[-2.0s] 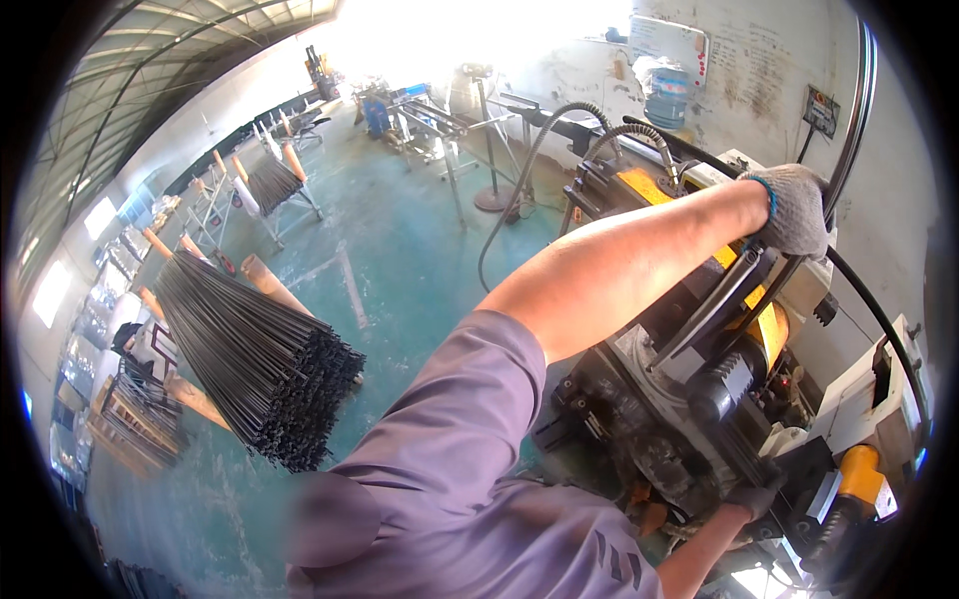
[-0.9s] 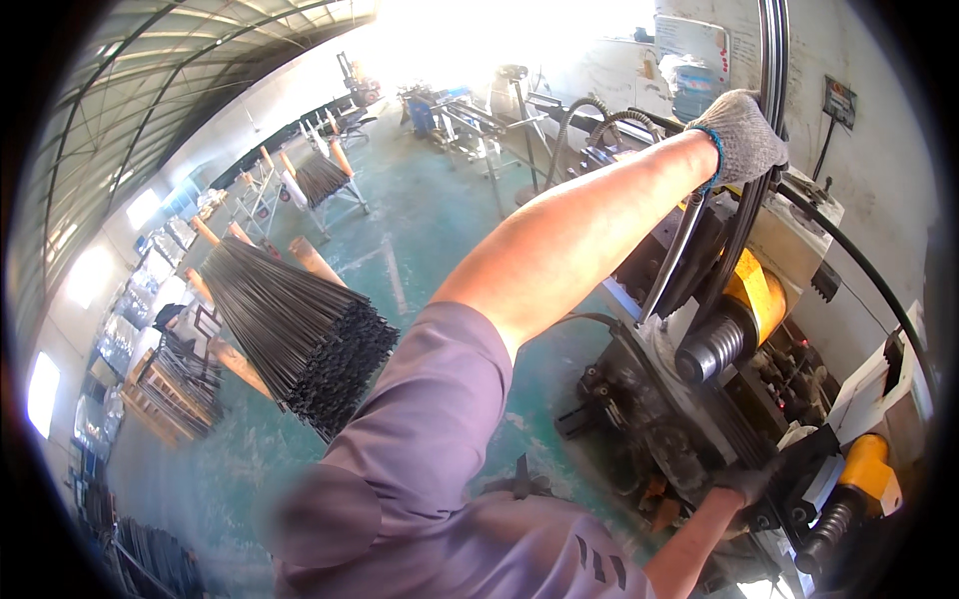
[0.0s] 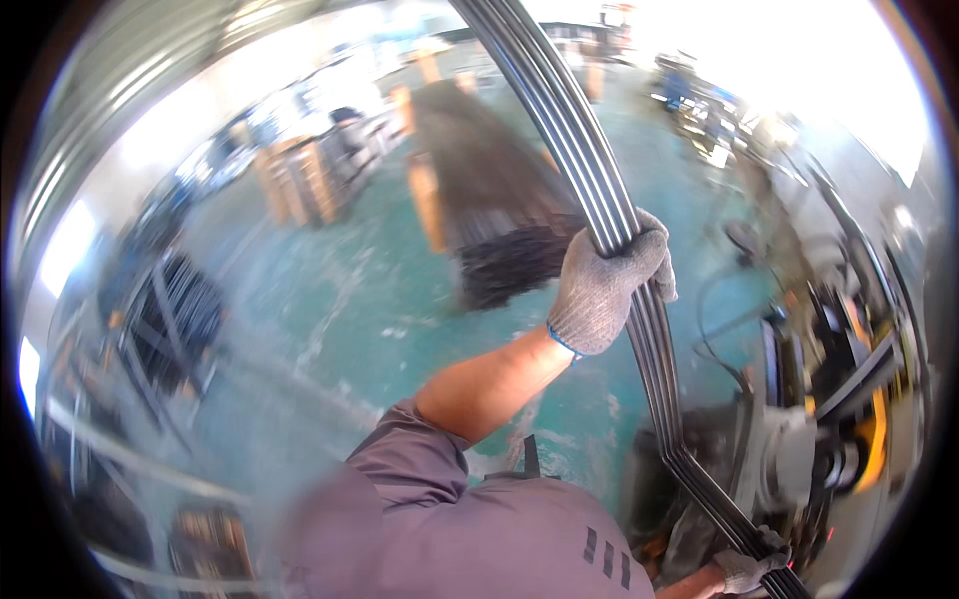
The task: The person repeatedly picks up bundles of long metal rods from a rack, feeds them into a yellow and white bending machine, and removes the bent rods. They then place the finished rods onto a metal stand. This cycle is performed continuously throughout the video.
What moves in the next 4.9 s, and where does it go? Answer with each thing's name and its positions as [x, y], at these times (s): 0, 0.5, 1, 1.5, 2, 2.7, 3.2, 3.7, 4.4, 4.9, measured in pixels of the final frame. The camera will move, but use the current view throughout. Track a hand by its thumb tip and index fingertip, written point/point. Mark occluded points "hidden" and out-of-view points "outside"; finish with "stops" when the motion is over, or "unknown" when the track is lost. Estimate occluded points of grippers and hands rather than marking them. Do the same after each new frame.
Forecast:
bundle of dark metal rods: [734, 524] [646, 534] [471, 549] [174, 412] hidden hidden hidden hidden hidden hidden
bundle of dark metal rods: hidden hidden hidden hidden hidden hidden hidden hidden [485, 201] [510, 262]
left hand: [663, 243]/[663, 240] [308, 483]/[310, 474] [224, 514]/[228, 514] [167, 515]/[166, 516] [302, 551]/[298, 559] [371, 365]/[373, 365] [417, 260]/[420, 263] [433, 254]/[436, 257] [486, 184]/[496, 191] [516, 217]/[513, 222]
right hand: [788, 550]/[785, 538] [772, 417]/[758, 420] [609, 356]/[599, 365] [65, 420]/[64, 404] [262, 446]/[259, 427] [499, 218]/[530, 205] [505, 213]/[523, 216] [506, 203]/[511, 209] [550, 354]/[572, 359] [589, 484]/[588, 484]

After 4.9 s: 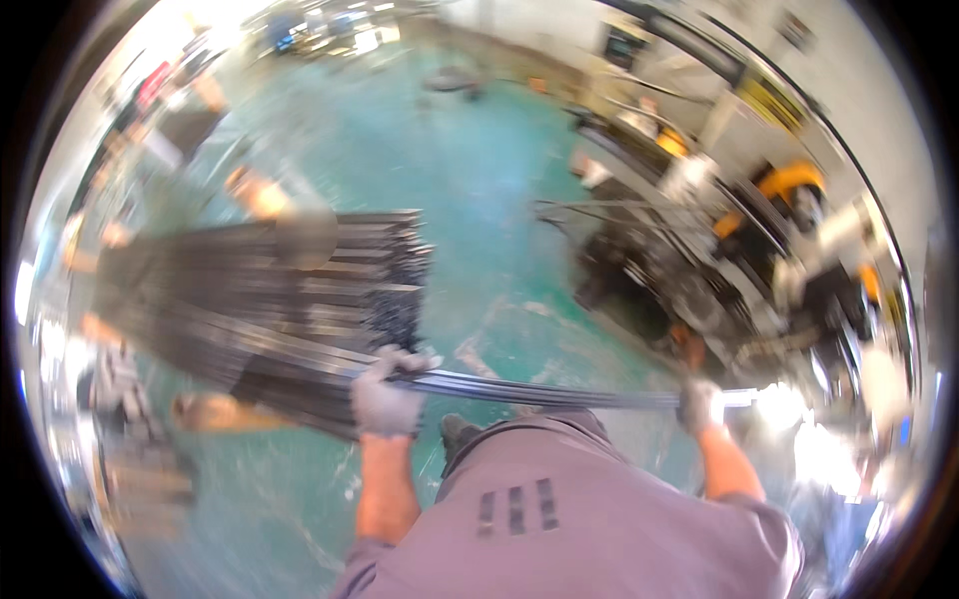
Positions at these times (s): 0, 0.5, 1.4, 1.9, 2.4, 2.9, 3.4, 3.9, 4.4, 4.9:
bundle of dark metal rods: [427, 382] [578, 334] [747, 283] [759, 289] [765, 294] [766, 307] [716, 277] [734, 294] [739, 194] [753, 210]
left hand: [380, 346]/[389, 356] [625, 247]/[623, 248] [685, 132]/[691, 139] [657, 123]/[662, 133] [642, 111]/[651, 117] [655, 120]/[662, 124] [665, 133]/[671, 137] [576, 84]/[588, 88] [466, 46]/[470, 47] [465, 48]/[472, 51]
right hand: [689, 399]/[689, 400] [737, 356]/[734, 348] [813, 277]/[806, 278] [817, 282]/[808, 291] [827, 290]/[820, 298] [828, 291]/[820, 302] [811, 276]/[802, 279] [820, 321]/[812, 320] [724, 358]/[707, 367] [726, 335]/[717, 338]

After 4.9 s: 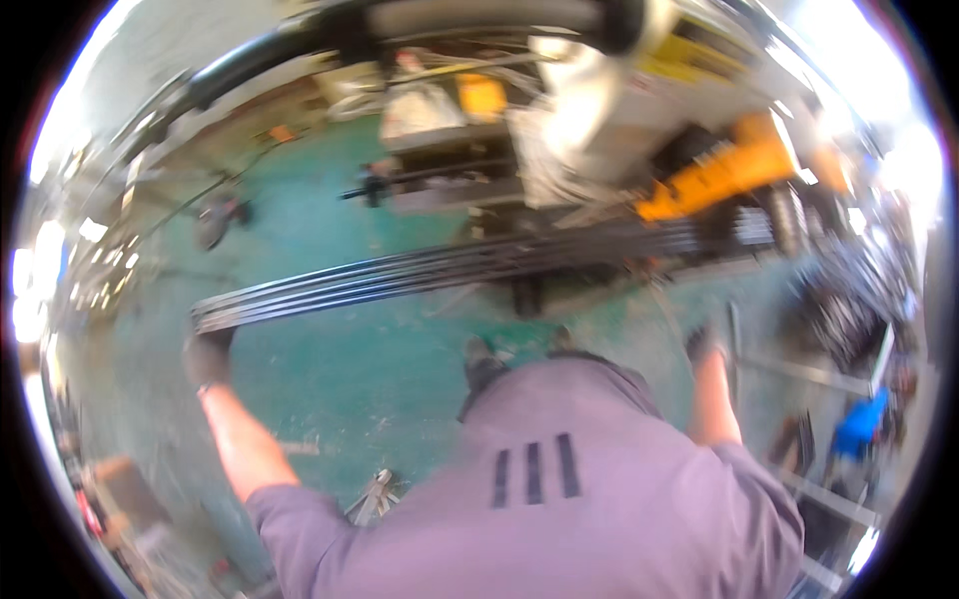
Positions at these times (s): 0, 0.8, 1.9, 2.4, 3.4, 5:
bundle of dark metal rods: [704, 235] [693, 277] [745, 210] [742, 204] [735, 199] [788, 215]
left hand: [197, 317]/[204, 304] [542, 303]/[531, 292] [567, 242]/[555, 228] [534, 215]/[507, 199] unknown
right hand: [703, 315]/[695, 324] [714, 303]/[715, 308] [806, 209]/[796, 202] [800, 202]/[794, 202] [800, 201]/[794, 199] [790, 190]/[784, 191]

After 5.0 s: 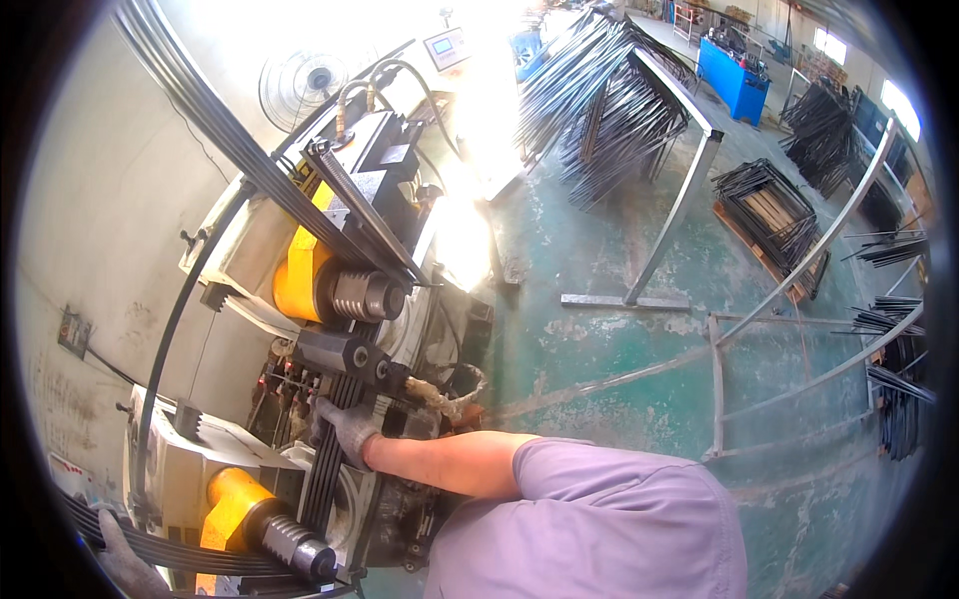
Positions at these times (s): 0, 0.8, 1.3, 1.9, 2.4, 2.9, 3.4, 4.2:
bundle of dark metal rods: [333, 434] [337, 449] [333, 449] [332, 449] [502, 544] [642, 554] [782, 506] hidden
left hand: [101, 503]/[95, 508] [132, 552]/[107, 532] [133, 555]/[121, 537] [134, 551]/[144, 553] unknown
right hand: [316, 397]/[314, 414] [335, 405]/[335, 416] [336, 407]/[338, 415] [344, 400]/[347, 412] [438, 413]/[435, 430] [459, 596]/[473, 594] outside [894, 264]/[908, 265]

